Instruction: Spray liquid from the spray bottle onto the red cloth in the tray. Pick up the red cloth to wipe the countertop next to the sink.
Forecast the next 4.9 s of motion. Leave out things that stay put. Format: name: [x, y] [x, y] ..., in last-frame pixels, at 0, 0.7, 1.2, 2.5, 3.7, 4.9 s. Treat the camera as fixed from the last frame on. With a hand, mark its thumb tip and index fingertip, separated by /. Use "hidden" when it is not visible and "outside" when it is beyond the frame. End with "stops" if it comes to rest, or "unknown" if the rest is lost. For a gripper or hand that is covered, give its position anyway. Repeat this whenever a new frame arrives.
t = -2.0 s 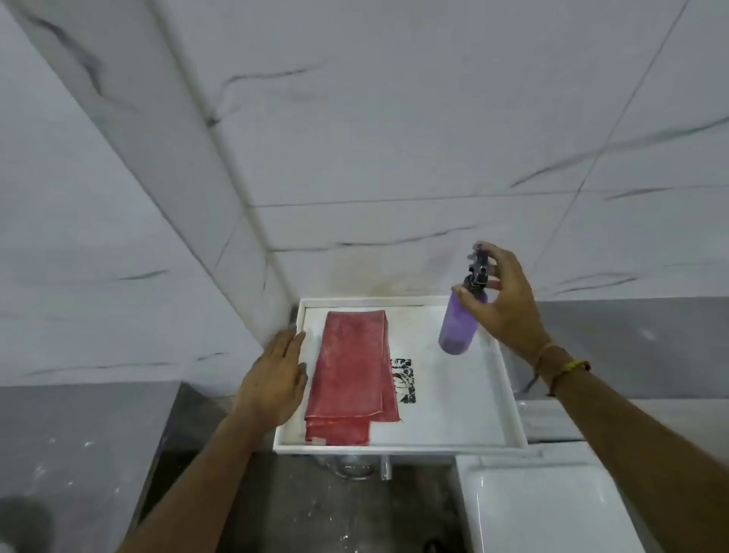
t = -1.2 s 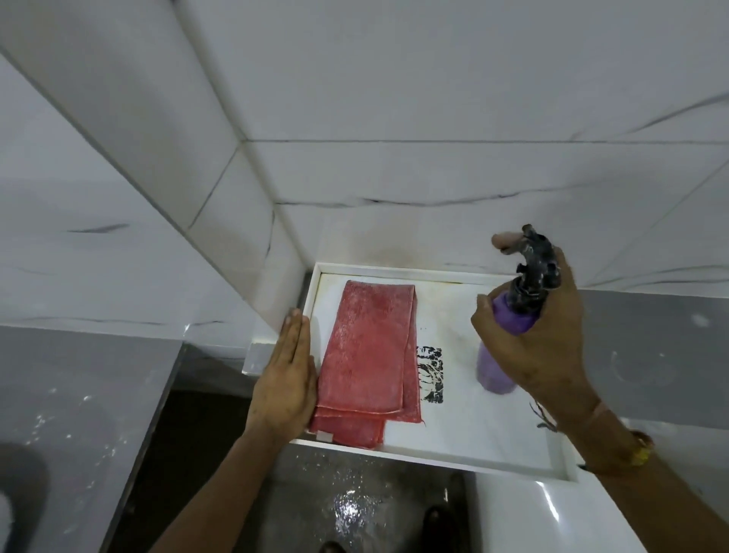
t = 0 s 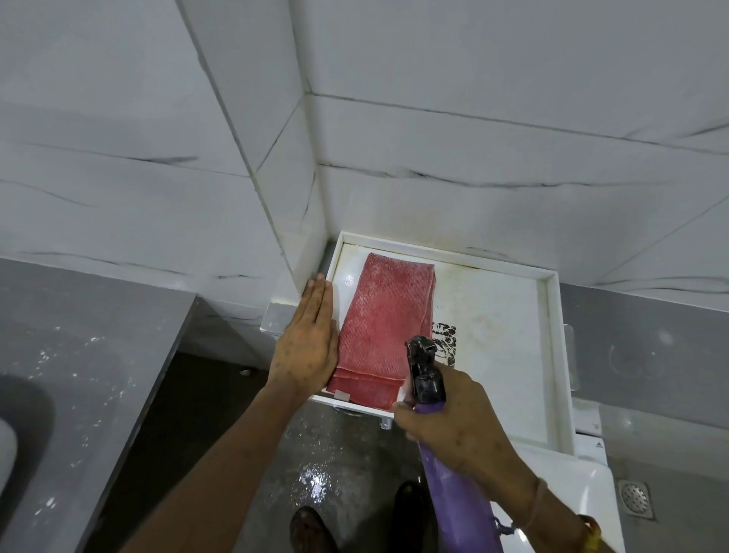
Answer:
purple spray bottle: [450, 473] [459, 480] [468, 468] [504, 397] [558, 282] hidden
red cloth: [382, 328] [382, 328] [382, 328] [382, 328] [400, 322] [107, 323]
left hand: [339, 318]/[325, 278] [339, 319]/[325, 278] [339, 319]/[324, 277] [345, 319]/[335, 278] [406, 281]/[406, 273] outside
right hand: [394, 407]/[399, 398] [397, 403]/[405, 394] [404, 390]/[416, 386] [449, 330]/[469, 289] [491, 361]/[527, 318] [45, 353]/[59, 304]

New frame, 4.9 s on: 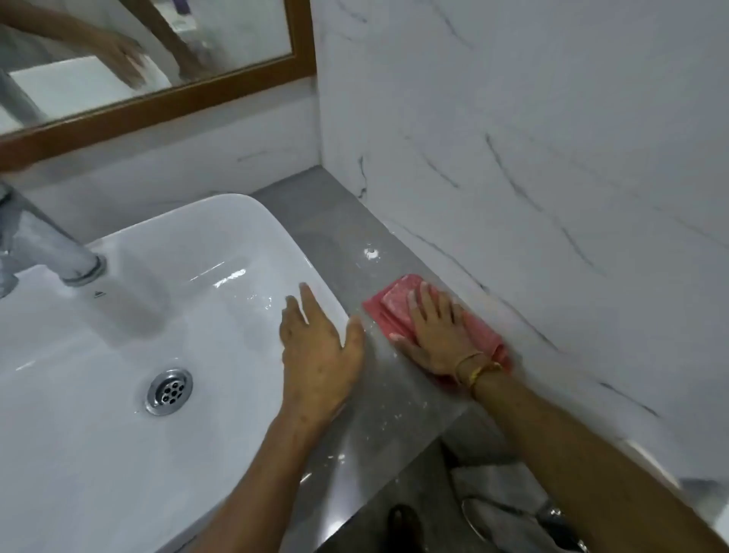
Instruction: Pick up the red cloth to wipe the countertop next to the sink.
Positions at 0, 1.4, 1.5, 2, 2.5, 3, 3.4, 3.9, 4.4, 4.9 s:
red cloth: [436, 328] [422, 395] [404, 428] [382, 478] [333, 472] outside outside outside outside outside
left hand: [348, 314]/[301, 282] [345, 300]/[307, 272] [347, 300]/[310, 274] [347, 315]/[314, 282] [395, 443]/[332, 425] outside outside outside outside outside
right hand: [394, 326]/[416, 289] [371, 405]/[371, 361] [369, 446]/[366, 397] [315, 502]/[325, 442] [262, 380]/[261, 323] [223, 427]/[244, 377] outside outside outside outside

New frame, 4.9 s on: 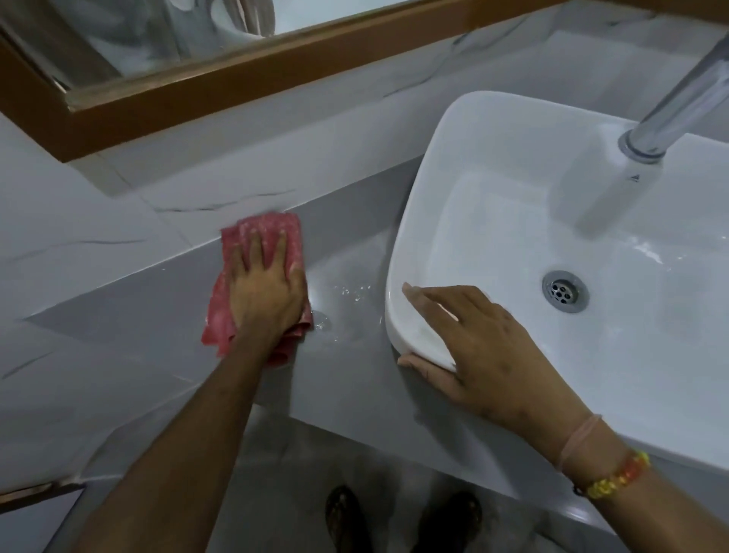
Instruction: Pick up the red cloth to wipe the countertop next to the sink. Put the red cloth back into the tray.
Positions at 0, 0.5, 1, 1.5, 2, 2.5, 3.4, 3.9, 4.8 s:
red cloth: [259, 287] [243, 332] [302, 370] [307, 371] [299, 373] [293, 348] [267, 299] [319, 337] [299, 362]
left hand: [294, 264]/[281, 232] [270, 317]/[264, 280] [323, 379]/[322, 338] [333, 374]/[333, 330] [318, 376]/[316, 333] [326, 352]/[330, 313] [300, 283]/[294, 252] [293, 283]/[268, 273] [302, 296]/[306, 301]
right hand: [403, 359]/[411, 292] [403, 358]/[415, 291] [402, 358]/[417, 279] [402, 356]/[419, 279] [407, 358]/[423, 285] [405, 357]/[419, 283] [403, 354]/[418, 282] [372, 459]/[376, 436] [312, 390]/[328, 386]

